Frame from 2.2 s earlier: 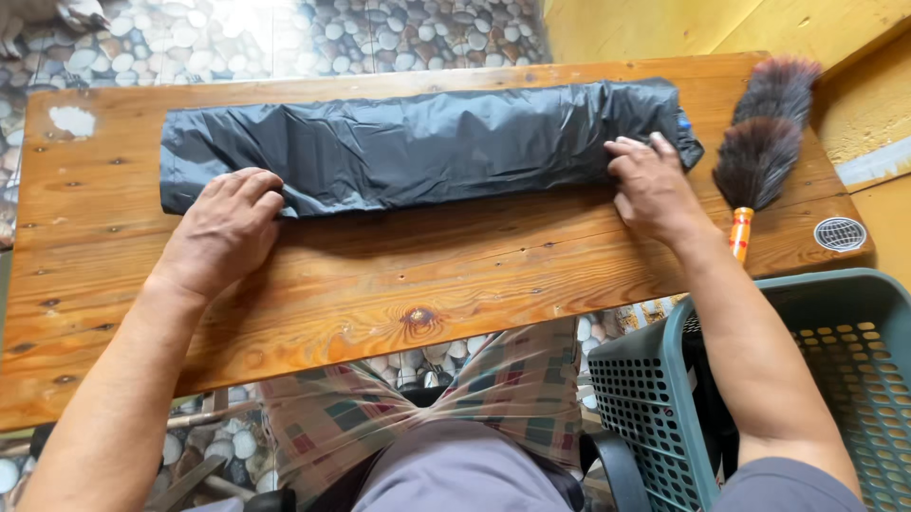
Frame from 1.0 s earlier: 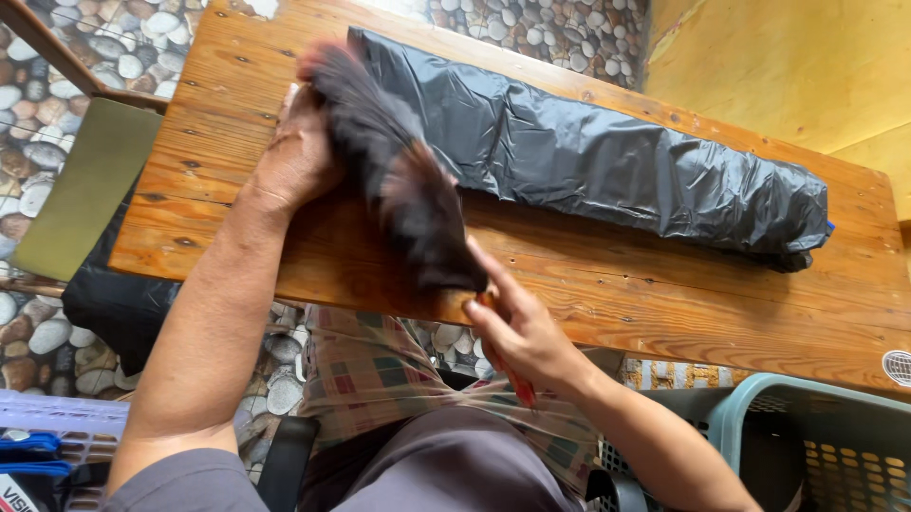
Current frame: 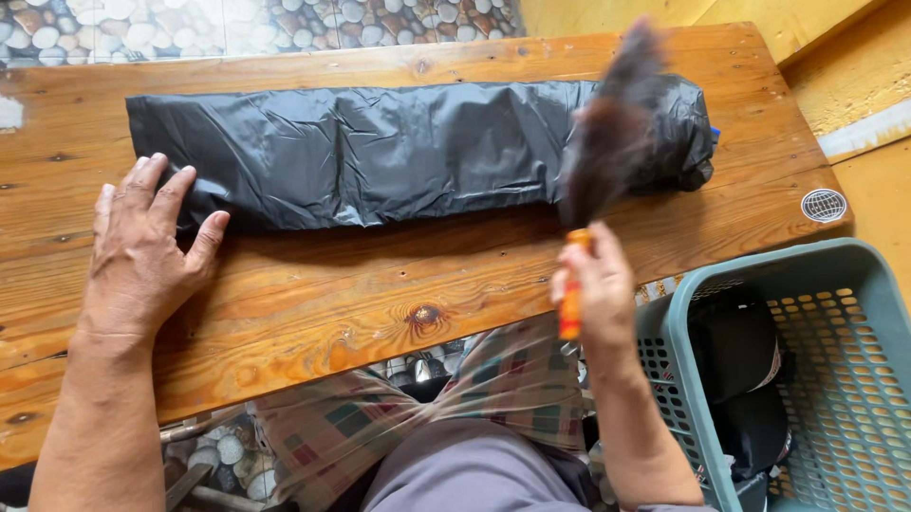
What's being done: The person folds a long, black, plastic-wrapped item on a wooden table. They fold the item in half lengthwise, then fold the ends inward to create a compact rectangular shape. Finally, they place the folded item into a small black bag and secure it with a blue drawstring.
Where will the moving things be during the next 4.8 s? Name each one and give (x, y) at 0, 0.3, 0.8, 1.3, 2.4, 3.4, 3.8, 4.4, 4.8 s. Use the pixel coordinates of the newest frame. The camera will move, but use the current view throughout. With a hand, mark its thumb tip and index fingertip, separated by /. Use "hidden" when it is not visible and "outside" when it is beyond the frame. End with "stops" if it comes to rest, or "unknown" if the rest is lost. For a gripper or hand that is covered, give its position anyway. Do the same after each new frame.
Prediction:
black plastic folded sheet: (420, 152) (431, 150) (409, 158) (419, 157) (423, 159) (450, 153) (428, 164) (438, 160) (431, 156)
feather duster with orange handle: (602, 159) (347, 238) (704, 95) (739, 99) (755, 134) stops
left hand: (222, 220)/(189, 174) (210, 226)/(179, 182) (207, 227)/(178, 182) (184, 199)/(142, 193) (241, 163)/(188, 115) (212, 151)/(163, 107) (315, 263)/(297, 189) (245, 253)/(272, 209) (240, 236)/(267, 208)
right hand: (567, 256)/(576, 222) (458, 333)/(442, 281) (682, 156)/(705, 132) (731, 159)/(747, 137) (585, 106)/(588, 82) (519, 191)/(518, 139) (562, 210)/(541, 157) (608, 205)/(568, 147) (604, 192)/(574, 143)

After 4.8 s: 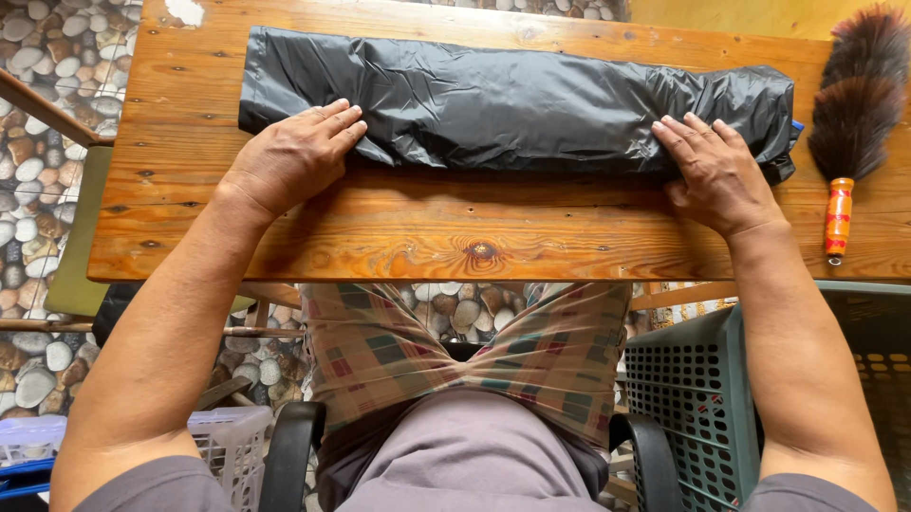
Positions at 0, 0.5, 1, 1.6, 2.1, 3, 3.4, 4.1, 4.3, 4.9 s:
black plastic folded sheet: (515, 110) (514, 108) (570, 128) (531, 136) (481, 139) (471, 150) (477, 148) (491, 146) (497, 147) (488, 154)
left hand: (335, 145)/(362, 126) (329, 123)/(335, 132) (301, 86)/(278, 83) (321, 57)/(301, 55) (409, 98)/(381, 75) (474, 85)/(455, 82) (437, 92)/(418, 85) (307, 70)/(287, 82) (308, 71)/(287, 83) (312, 83)/(286, 83)
right hand: (679, 184)/(658, 126) (689, 142)/(674, 134) (782, 123)/(766, 71) (755, 38)/(755, 41) (714, 82)/(743, 64) (685, 93)/(697, 101) (685, 102)/(692, 107) (705, 101)/(699, 105) (709, 97)/(701, 103) (701, 104)/(703, 116)

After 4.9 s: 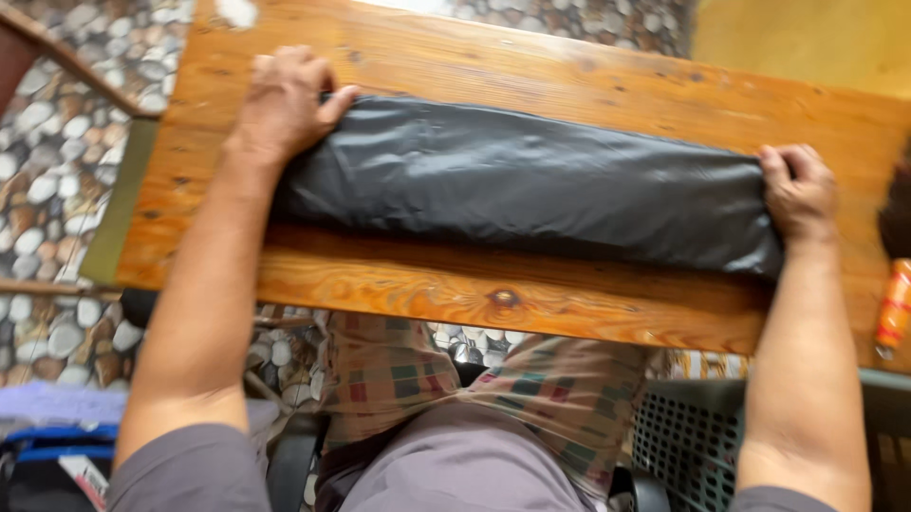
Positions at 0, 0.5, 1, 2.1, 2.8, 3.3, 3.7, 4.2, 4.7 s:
black plastic folded sheet: (527, 181) (473, 177) (481, 181) (497, 176) (519, 178) (530, 183) (527, 188) (517, 183) (533, 189)
left hand: (354, 93)/(327, 91) (712, 212)/(715, 153) (697, 214)/(703, 160) (448, 148)/(435, 95) (306, 75)/(307, 44) (298, 66)/(314, 45) (284, 63)/(309, 47) (259, 64)/(263, 56) (239, 175)/(217, 174)
right hand: (767, 150)/(766, 161) (754, 150)/(751, 163) (787, 136)/(764, 144) (699, 190)/(719, 154) (815, 157)/(783, 141) unknown

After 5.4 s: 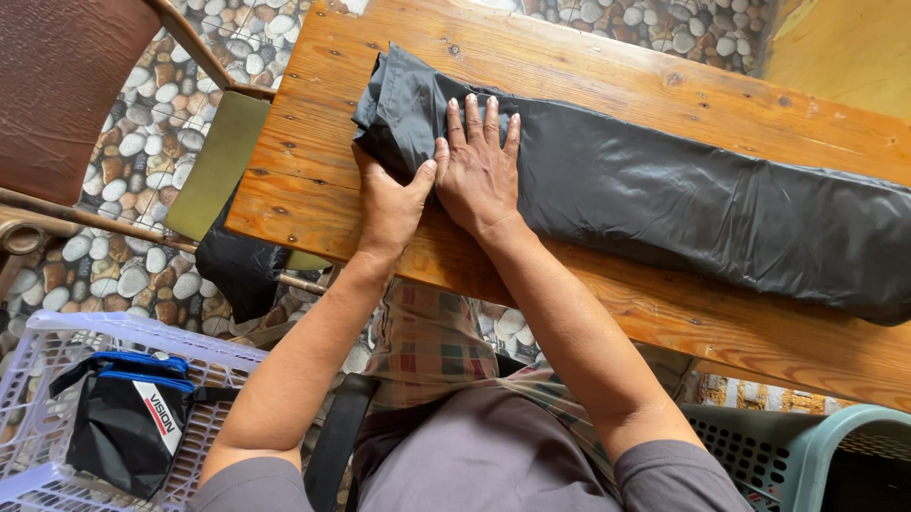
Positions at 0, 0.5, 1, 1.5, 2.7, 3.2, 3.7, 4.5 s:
black plastic folded sheet: (641, 195) (661, 201) (681, 206) (679, 205) (672, 199) (683, 198) stops
left hand: (430, 157)/(377, 123) (436, 175)/(399, 130) (443, 197)/(462, 135) (474, 215)/(509, 169) (499, 272)/(501, 225) (497, 238)/(465, 176) (495, 156)/(497, 110) (521, 164)/(505, 109)
right hand: (439, 143)/(452, 102) (449, 150)/(453, 107) (531, 79)/(520, 85) (535, 105)/(525, 91) (466, 146)/(478, 106) (465, 154)/(476, 109) (480, 157)/(491, 107) (523, 179)/(519, 135)

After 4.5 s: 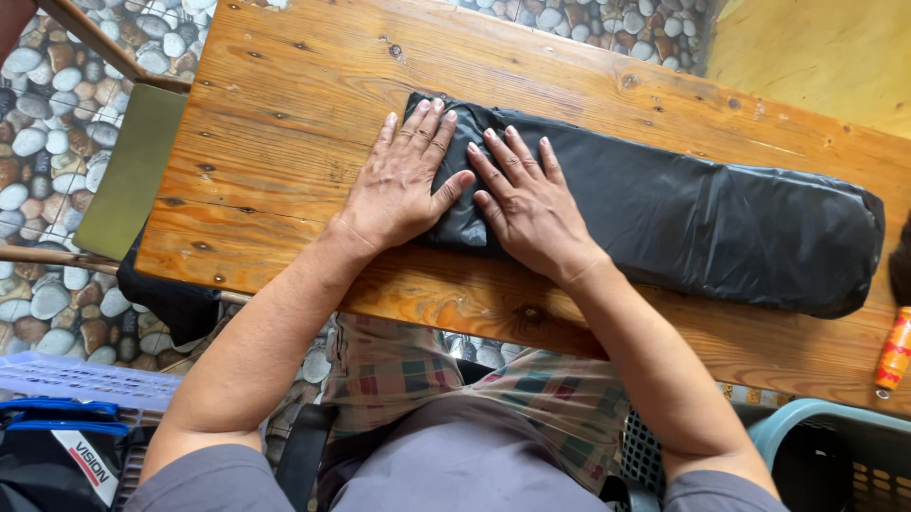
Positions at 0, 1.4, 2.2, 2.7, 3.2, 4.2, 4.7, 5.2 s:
black plastic folded sheet: (643, 213) (668, 221) (668, 226) (682, 229) (687, 224) (683, 223) (685, 226) (676, 215)
left hand: (474, 182)/(454, 120) (478, 209)/(433, 190) (469, 218)/(438, 162) (481, 235)/(505, 182) (485, 236)/(527, 197) (483, 242)/(515, 211) (525, 208)/(526, 161) (567, 180)/(553, 131)
right hand: (477, 199)/(470, 150) (487, 188)/(483, 136) (490, 183)/(493, 125) (552, 138)/(534, 120) (565, 150)/(555, 142) (573, 165)/(587, 109) (544, 176)/(559, 133) (548, 181)/(556, 137)

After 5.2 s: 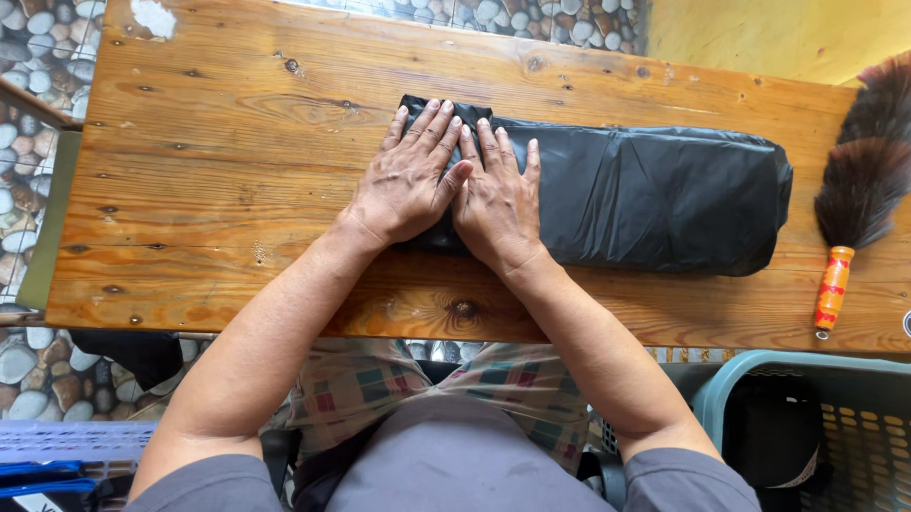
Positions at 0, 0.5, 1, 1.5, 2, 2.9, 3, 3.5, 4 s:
black plastic folded sheet: (587, 192) (579, 193) (582, 194) (569, 193) (565, 187) stops
left hand: (473, 172)/(458, 125) (477, 177)/(458, 121) (485, 193)/(514, 144) (523, 208)/(509, 150) (526, 210)/(519, 146) (549, 208)/(568, 157) (547, 208)/(567, 158) (548, 207)/(568, 157) (559, 213)/(570, 154)
right hand: (459, 175)/(462, 130) (532, 186)/(545, 138) (530, 195)/(538, 150) (649, 173)/(672, 133) (646, 177)/(664, 145) (680, 163)/(677, 138) (687, 160)/(687, 134) (605, 195)/(652, 142) (602, 195)/(648, 145)

